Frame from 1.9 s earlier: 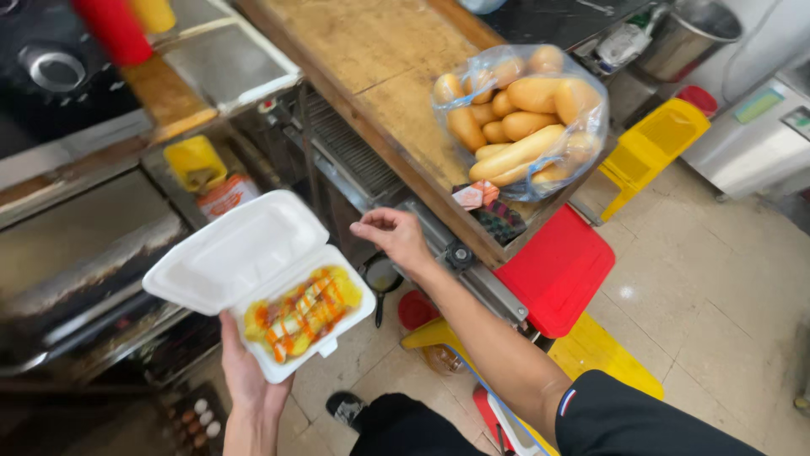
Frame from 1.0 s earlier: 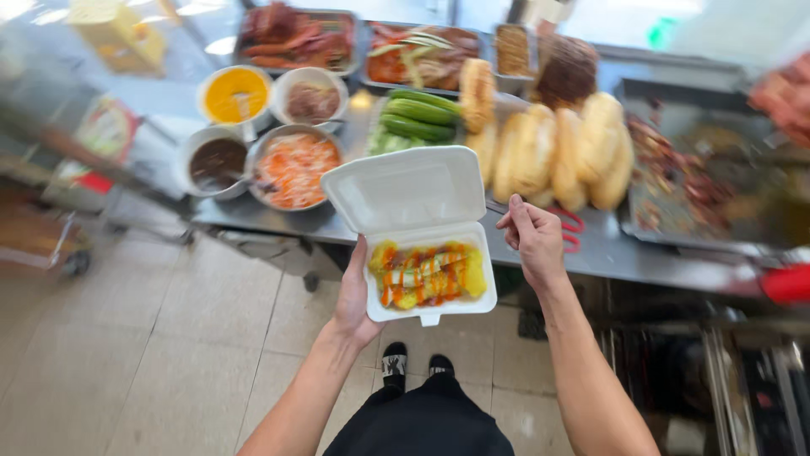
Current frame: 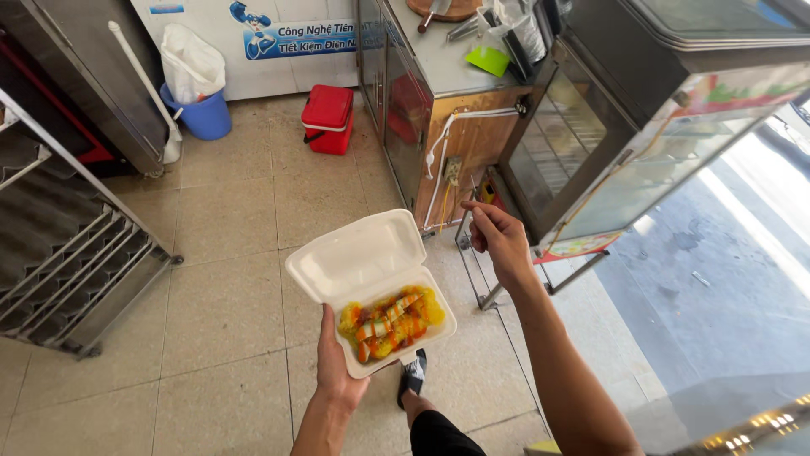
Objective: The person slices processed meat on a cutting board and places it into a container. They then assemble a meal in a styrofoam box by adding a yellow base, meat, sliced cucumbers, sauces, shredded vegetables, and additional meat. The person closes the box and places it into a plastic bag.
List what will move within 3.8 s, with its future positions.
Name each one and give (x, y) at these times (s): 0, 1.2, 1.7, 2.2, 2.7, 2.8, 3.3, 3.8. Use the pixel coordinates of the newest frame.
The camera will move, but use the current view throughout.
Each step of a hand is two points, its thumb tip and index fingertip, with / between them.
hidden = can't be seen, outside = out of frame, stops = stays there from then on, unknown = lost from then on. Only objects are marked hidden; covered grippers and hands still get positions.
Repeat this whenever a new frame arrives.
white styrofoam clamshell box with food: (373, 289) outside (433, 15) (493, 195) outside outside outside outside
metal tongs: (463, 28) (463, 28) (469, 127) (481, 323) outside outside outside outside
left hand: (327, 308)/(359, 291) outside outside/(432, 15) (496, 160)/(502, 195) (627, 421)/outside outside outside outside
right hand: (476, 212)/(463, 208) (440, 8)/(466, 1) (458, 71)/(456, 75) (456, 276)/(482, 287) outside outside outside outside

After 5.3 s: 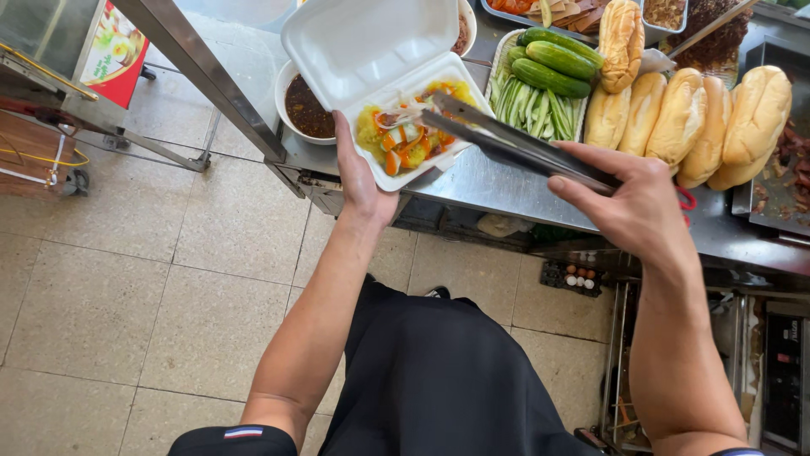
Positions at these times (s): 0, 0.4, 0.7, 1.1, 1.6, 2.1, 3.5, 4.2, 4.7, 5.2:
white styrofoam clamshell box with food: (390, 84) (436, 87) (490, 83) (508, 38) (522, 22) outside outside outside outside outside
metal tongs: (519, 144) (582, 164) (582, 177) (705, 53) (633, 21) outside outside (505, 15) outside outside
portion of shredded carrot and radish: (408, 117) (449, 130) (515, 121) (531, 82) (538, 67) (452, 34) (418, 25) (425, 10) (405, 35) (408, 28)
brown oval slice of pork roll: hidden hidden hidden hidden hidden hidden outside (424, 4) (388, 57) (390, 50)
left hand: (336, 114)/(380, 90) (373, 116)/(415, 96) (429, 111)/(468, 96) (470, 83)/(498, 59) (483, 66)/(504, 42) (396, 47)/(415, 16) (358, 40)/(379, 13) (351, 38)/(370, 10) (339, 57)/(358, 32) (334, 43)/(358, 18)
right hand: (548, 182)/(556, 142) (599, 208)/(621, 171) (622, 222)/(634, 182) (713, 89)/(727, 64) (623, 27)/(633, 6) outside outside (558, 25)/(544, 5) outside outside

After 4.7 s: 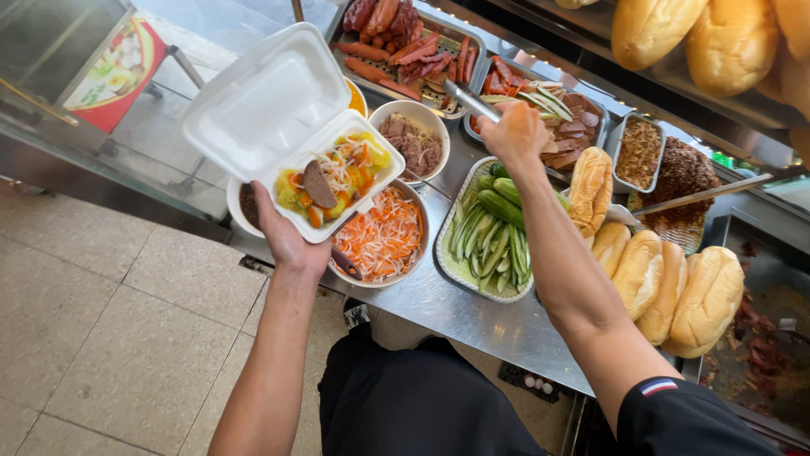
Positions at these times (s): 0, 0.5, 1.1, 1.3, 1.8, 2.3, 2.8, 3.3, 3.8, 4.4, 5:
white styrofoam clamshell box with food: (295, 130) (297, 123) (283, 116) (286, 117) (286, 115) (305, 124) (489, 292) (512, 309) (551, 342) stops
metal tongs: (478, 106) (441, 67) (406, 62) (385, 75) (388, 79) (416, 76) (764, 380) outside outside outside outside
portion of shredded carrot and radish: (342, 165) (343, 161) (331, 160) (334, 161) (334, 161) (347, 173) (493, 324) (500, 325) hidden hidden hidden
brown oval slice of pork roll: (318, 185) (320, 181) (309, 177) (310, 179) (309, 177) (321, 190) (463, 323) (475, 315) hidden hidden hidden
pink-red strips of cured meat: (415, 52) (415, 52) (415, 52) (415, 52) (415, 52) (405, 72) (567, 218) (566, 310) (513, 326) (500, 302) (509, 311)
left hand: (259, 183)/(295, 155) (255, 171)/(295, 144) (244, 164)/(286, 141) (243, 163)/(286, 141) (244, 163)/(288, 141) (257, 171)/(301, 148) (434, 289)/(465, 287) (462, 291)/(458, 306) (541, 348)/(534, 333) (534, 323)/(527, 315) (538, 332)/(528, 319)
right hand: (486, 118)/(494, 104) (462, 89)/(465, 87) (449, 102)/(455, 92) (427, 105)/(437, 102) (453, 111)/(453, 87) (464, 110)/(462, 91) (655, 322)/(669, 298) (692, 450)/(698, 418) (651, 446)/(649, 409) (745, 411)/(779, 413) (606, 385)/(609, 357)

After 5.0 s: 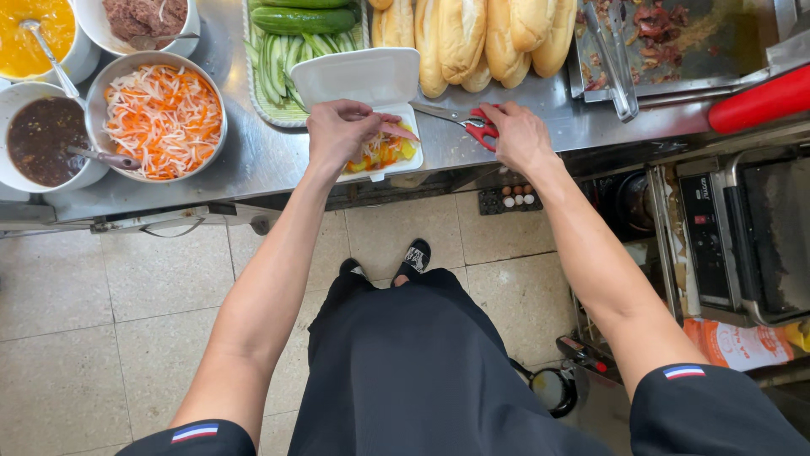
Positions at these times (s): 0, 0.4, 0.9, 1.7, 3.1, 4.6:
white styrofoam clamshell box with food: (362, 111) (362, 111) (362, 111) (362, 111) (302, 84) outside
metal tongs: (611, 61) (611, 61) (611, 61) (611, 61) (611, 61) outside
red-handled scissors: (466, 122) (488, 176) (418, 184) (432, 189) (430, 139) (454, 138)
portion of shredded carrot and radish: hidden (393, 142) hidden hidden (325, 125) (597, 10)
brown oval slice of pork roll: hidden (371, 143) hidden hidden (295, 128) (567, 18)
pink-red strips of cured meat: (392, 128) (382, 115) (382, 129) (386, 124) (331, 105) outside
left hand: (376, 114)/(369, 110) (361, 111)/(361, 105) (362, 122)/(361, 119) (370, 110)/(360, 94) (252, 107)/(306, 107) (522, 0)/outside
right hand: (490, 134)/(481, 107) (480, 192)/(478, 181) (414, 188)/(398, 197) (424, 202)/(415, 203) (424, 156)/(430, 134) (793, 42)/outside

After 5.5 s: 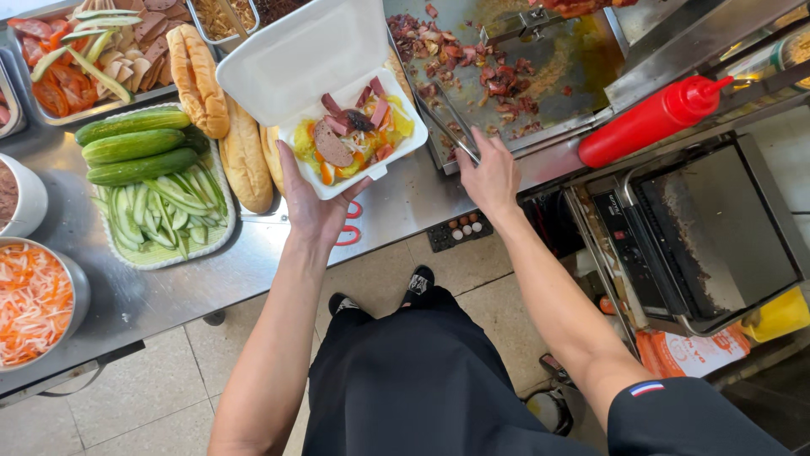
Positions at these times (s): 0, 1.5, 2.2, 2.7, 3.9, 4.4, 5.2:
white styrofoam clamshell box with food: (327, 89) (337, 85) (277, 138) (19, 209) outside outside outside
metal tongs: (449, 124) (503, 121) (371, 187) outside outside outside outside
portion of shredded carrot and radish: (362, 137) (371, 135) (315, 172) hidden hidden hidden hidden
brown oval slice of pork roll: (332, 144) (342, 138) (287, 184) (54, 254) outside outside outside
pink-red strips of cured meat: (357, 105) (368, 101) (306, 141) (54, 208) outside outside outside
dark piece of grilled meat: (358, 120) (366, 108) (308, 149) (59, 210) outside outside outside
bunch of grilled meat shavings: (433, 96) (455, 109) (325, 181) (121, 224) outside outside outside
left hand: (277, 146)/(326, 124) (291, 142)/(338, 123) (230, 192)/(282, 161) outside/(37, 228) outside outside outside
right hand: (463, 152)/(476, 128) (519, 138)/(523, 111) (462, 160)/(443, 124) (179, 171)/(143, 117) outside outside outside

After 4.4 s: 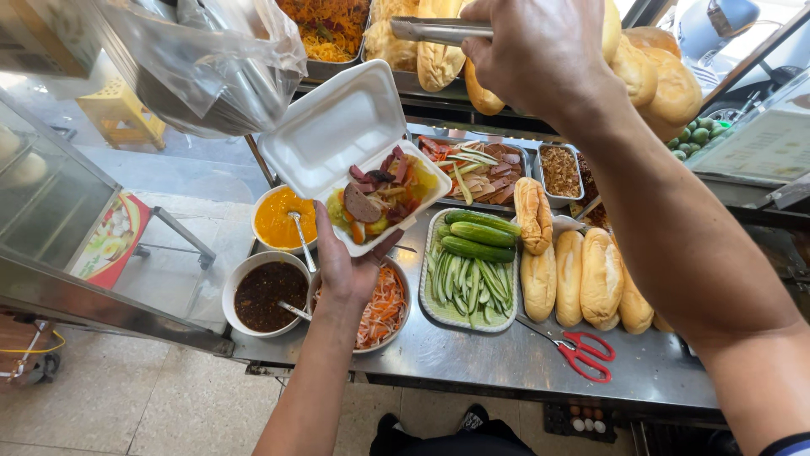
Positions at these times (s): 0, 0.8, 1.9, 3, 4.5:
white styrofoam clamshell box with food: (358, 157) (350, 172) (366, 236) (410, 244) (487, 216)
metal tongs: (453, 30) (493, 50) (502, 273) (530, 293) (593, 234)
brown oval slice of pork roll: (359, 204) (354, 217) (363, 272) (409, 278) (475, 243)
pink-red strips of cured meat: (380, 171) (372, 185) (388, 240) (434, 251) (498, 223)
dark piece of grilled meat: (378, 177) (371, 192) (389, 251) (431, 263) (497, 231)
bunch of grilled meat shavings: (394, 203) (387, 217) (411, 287) (455, 298) (510, 259)
clump of pale pork floss: (390, 35) (396, 38) (395, 266) (429, 283) (491, 245)
left hand: (314, 204)/(353, 185) (310, 209)/(344, 191) (380, 289)/(375, 254) (416, 290)/(411, 267) (444, 237)/(476, 230)
right hand: (465, 41)/(473, 12) (522, 71)/(533, 38) (534, 304)/(535, 268) (571, 320)/(570, 286) (611, 258)/(619, 241)

